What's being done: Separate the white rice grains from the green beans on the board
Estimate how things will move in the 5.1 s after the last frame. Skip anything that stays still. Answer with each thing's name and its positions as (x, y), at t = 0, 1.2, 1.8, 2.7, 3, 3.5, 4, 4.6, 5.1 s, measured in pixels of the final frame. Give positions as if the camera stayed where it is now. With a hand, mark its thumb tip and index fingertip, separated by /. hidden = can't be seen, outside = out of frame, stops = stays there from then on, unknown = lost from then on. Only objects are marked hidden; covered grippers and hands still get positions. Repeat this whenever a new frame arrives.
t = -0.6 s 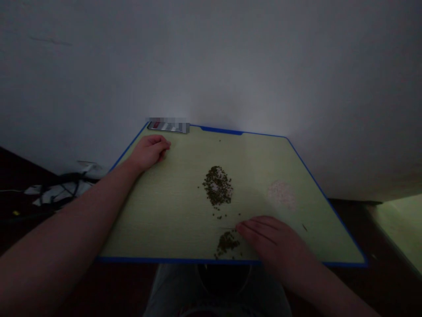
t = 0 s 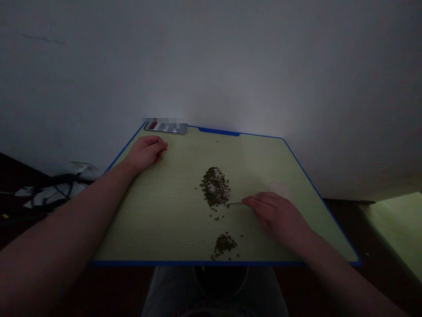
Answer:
clear plastic protractor: (237, 203) (238, 236) (233, 228) (240, 250) (198, 249) (227, 254) (245, 218) (223, 242) (239, 221)
small cluster of green beans: (224, 245) (224, 249) (223, 251) (218, 258) (216, 260) hidden hidden hidden hidden
right hand: (259, 207)/(240, 202) (253, 235)/(237, 229) (247, 224)/(232, 222) (256, 243)/(238, 239) (215, 241)/(193, 239) (243, 245)/(221, 245) (263, 220)/(246, 214) (244, 262)/(225, 252) (257, 238)/(240, 227)

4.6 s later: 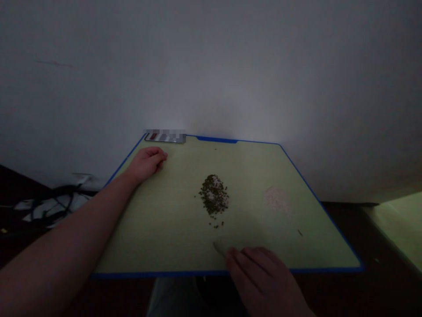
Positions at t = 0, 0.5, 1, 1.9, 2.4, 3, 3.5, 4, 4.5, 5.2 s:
clear plastic protractor: (222, 250) (237, 229) (232, 241) (231, 247) (212, 244) (223, 233) (220, 228) (259, 209) (235, 230) (219, 234)
right hand: (242, 269)/(224, 260) (255, 245)/(238, 234) (253, 252)/(236, 244) (255, 259)/(237, 253) (228, 267)/(214, 259) (244, 257)/(224, 244) (230, 251)/(216, 239) (268, 224)/(256, 215) (252, 242)/(237, 235) (236, 241)/(220, 238)

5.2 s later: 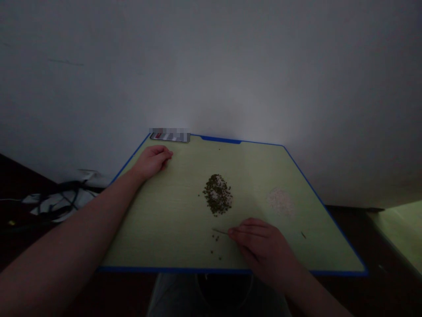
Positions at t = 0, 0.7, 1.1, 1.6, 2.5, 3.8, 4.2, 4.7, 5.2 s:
clear plastic protractor: (224, 232) (202, 255) (224, 257) (206, 256) (259, 214) (252, 207) (243, 204) (246, 214) (239, 201)
right hand: (241, 241)/(225, 236) (225, 247)/(205, 250) (241, 248)/(224, 249) (225, 273)/(209, 263) (275, 235)/(260, 222) (264, 222)/(253, 212) (257, 219)/(245, 212) (259, 227)/(248, 219) (249, 211)/(237, 204)

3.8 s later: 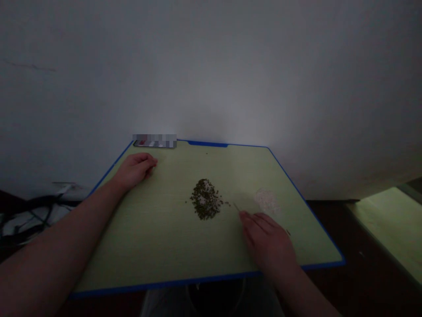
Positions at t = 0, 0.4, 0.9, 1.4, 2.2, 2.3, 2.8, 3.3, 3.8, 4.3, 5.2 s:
clear plastic protractor: (237, 210) (228, 208) (232, 218) (225, 205) (231, 193) (235, 194) (243, 190) (253, 199) (248, 202) (238, 196) (234, 194)
right hand: (248, 224)/(239, 215) (242, 222)/(231, 215) (244, 230)/(233, 223) (235, 214)/(223, 208) (238, 186)/(232, 193) (244, 191)/(238, 199) (252, 187)/(246, 192) (263, 198)/(260, 204) (255, 201)/(253, 207) (244, 193)/(243, 200) (244, 191)/(238, 196)

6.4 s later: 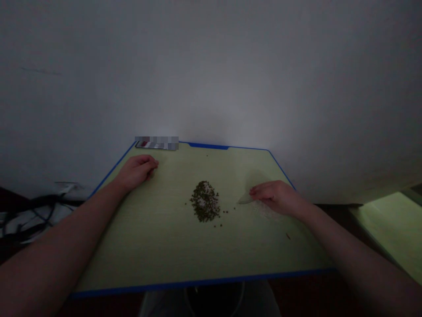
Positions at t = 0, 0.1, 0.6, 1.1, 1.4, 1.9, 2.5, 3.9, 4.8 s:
clear plastic protractor: (246, 199) (246, 200) (244, 202) (239, 196) (248, 206) (243, 202) (240, 208) (258, 211) (230, 209)
right hand: (257, 197)/(249, 203) (257, 200)/(249, 206) (254, 201)/(247, 209) (250, 193)/(243, 200) (258, 205)/(252, 214) (253, 202)/(246, 209) (250, 206)/(244, 213) (264, 212)/(263, 221) (245, 213)/(230, 211)

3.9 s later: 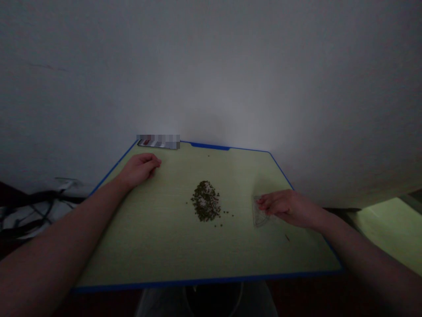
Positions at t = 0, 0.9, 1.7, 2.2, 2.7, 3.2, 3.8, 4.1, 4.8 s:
clear plastic protractor: (260, 211) (231, 209) (236, 218) (233, 218) (229, 224) (238, 206) (232, 215) (229, 220) (230, 199)
right hand: (266, 213)/(264, 222) (246, 213)/(231, 211) (249, 224)/(235, 223) (246, 223)/(233, 223) (243, 228)/(230, 229) (250, 209)/(240, 210) (243, 219)/(232, 221) (240, 223)/(228, 223) (240, 194)/(234, 199)

